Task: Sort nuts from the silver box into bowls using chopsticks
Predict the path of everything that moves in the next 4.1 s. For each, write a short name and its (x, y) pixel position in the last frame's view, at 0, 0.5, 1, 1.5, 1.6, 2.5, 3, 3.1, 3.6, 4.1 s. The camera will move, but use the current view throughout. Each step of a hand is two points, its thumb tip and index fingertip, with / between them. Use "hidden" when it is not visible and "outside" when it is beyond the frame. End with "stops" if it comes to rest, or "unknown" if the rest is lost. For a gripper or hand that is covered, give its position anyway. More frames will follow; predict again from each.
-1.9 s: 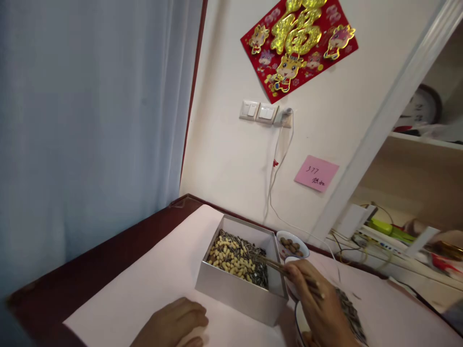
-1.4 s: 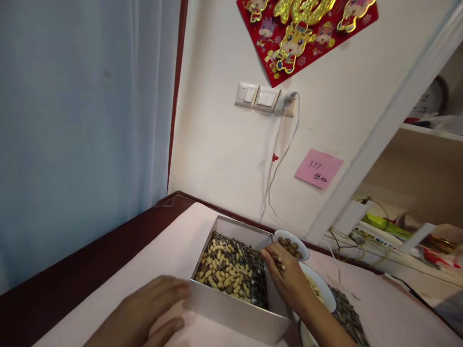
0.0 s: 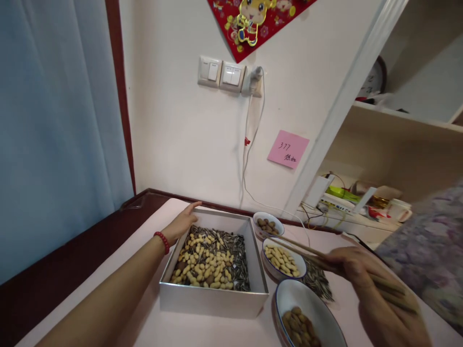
pair of wooden chopsticks: (336, 266) (263, 254) (267, 254) (268, 256) (279, 257) (308, 265) (253, 251) (254, 251) (274, 263) (263, 256)
right hand: (342, 261)/(326, 262) (260, 241)/(267, 260) (265, 244)/(272, 262) (264, 245)/(273, 266) (280, 247)/(281, 268) (306, 264)/(295, 265) (252, 246)/(257, 262) (252, 246)/(257, 262) (273, 256)/(275, 275) (259, 251)/(263, 268)

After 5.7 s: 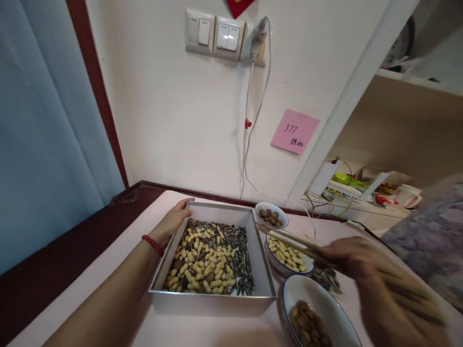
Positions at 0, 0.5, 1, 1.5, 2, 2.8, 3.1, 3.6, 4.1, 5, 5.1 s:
pair of wooden chopsticks: hidden (254, 238) (291, 249) (412, 279) (258, 238) (357, 257) (406, 275) (268, 239) (243, 232) (245, 230) (248, 232)

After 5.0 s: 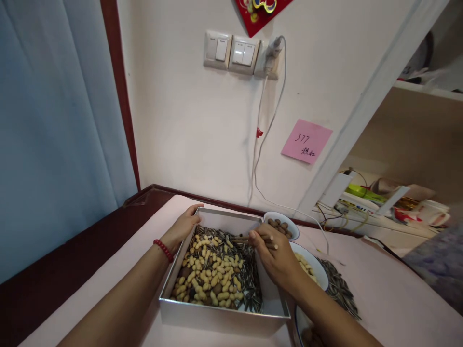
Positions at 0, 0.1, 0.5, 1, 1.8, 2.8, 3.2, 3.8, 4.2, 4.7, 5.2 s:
pair of wooden chopsticks: (256, 240) (260, 243) (389, 280) (324, 264) (261, 249) (299, 264) (444, 308) (273, 247) (263, 243) (372, 277) (434, 293)
right hand: (252, 231)/(254, 247) (259, 233)/(261, 251) (406, 280)/(380, 274) unknown

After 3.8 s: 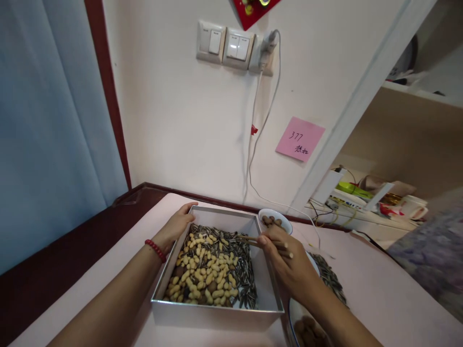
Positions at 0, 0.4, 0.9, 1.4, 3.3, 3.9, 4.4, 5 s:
pair of wooden chopsticks: (268, 244) (258, 241) (363, 270) (419, 283) (377, 277) (252, 259) (252, 261) (257, 261)
right hand: (262, 237)/(263, 251) (256, 233)/(260, 249) (377, 269)/(352, 268) (456, 286)/(419, 277) (386, 287)/(366, 277) (250, 253)/(250, 270) (249, 257)/(250, 274) (253, 252)/(255, 271)

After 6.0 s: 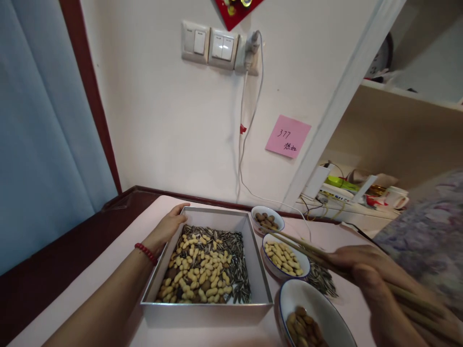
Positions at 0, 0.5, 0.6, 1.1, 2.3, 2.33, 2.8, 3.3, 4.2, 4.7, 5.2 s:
pair of wooden chopsticks: (347, 272) (254, 249) (250, 248) (290, 258) (262, 252) (261, 251) (258, 249) (388, 278) (248, 241) (234, 234) (322, 252)
right hand: (354, 269)/(336, 259) (248, 242)/(252, 257) (245, 241)/(248, 255) (290, 251)/(285, 266) (255, 244)/(259, 261) (253, 244)/(257, 259) (254, 242)/(258, 258) (432, 310)/(396, 291) (247, 229)/(248, 245) (232, 221)/(234, 229) (335, 245)/(315, 248)

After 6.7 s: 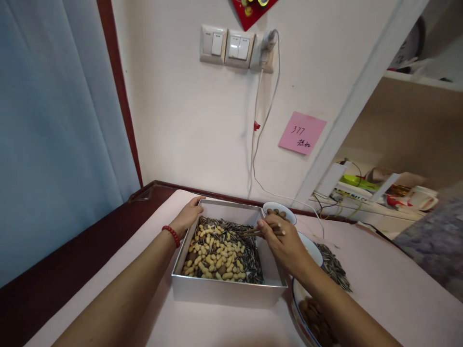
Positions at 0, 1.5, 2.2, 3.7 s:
pair of wooden chopsticks: (260, 231) (272, 239) (264, 236) (401, 263)
right hand: (259, 220)/(261, 234) (270, 233)/(273, 247) (262, 229)/(267, 243) (412, 254)/(391, 251)

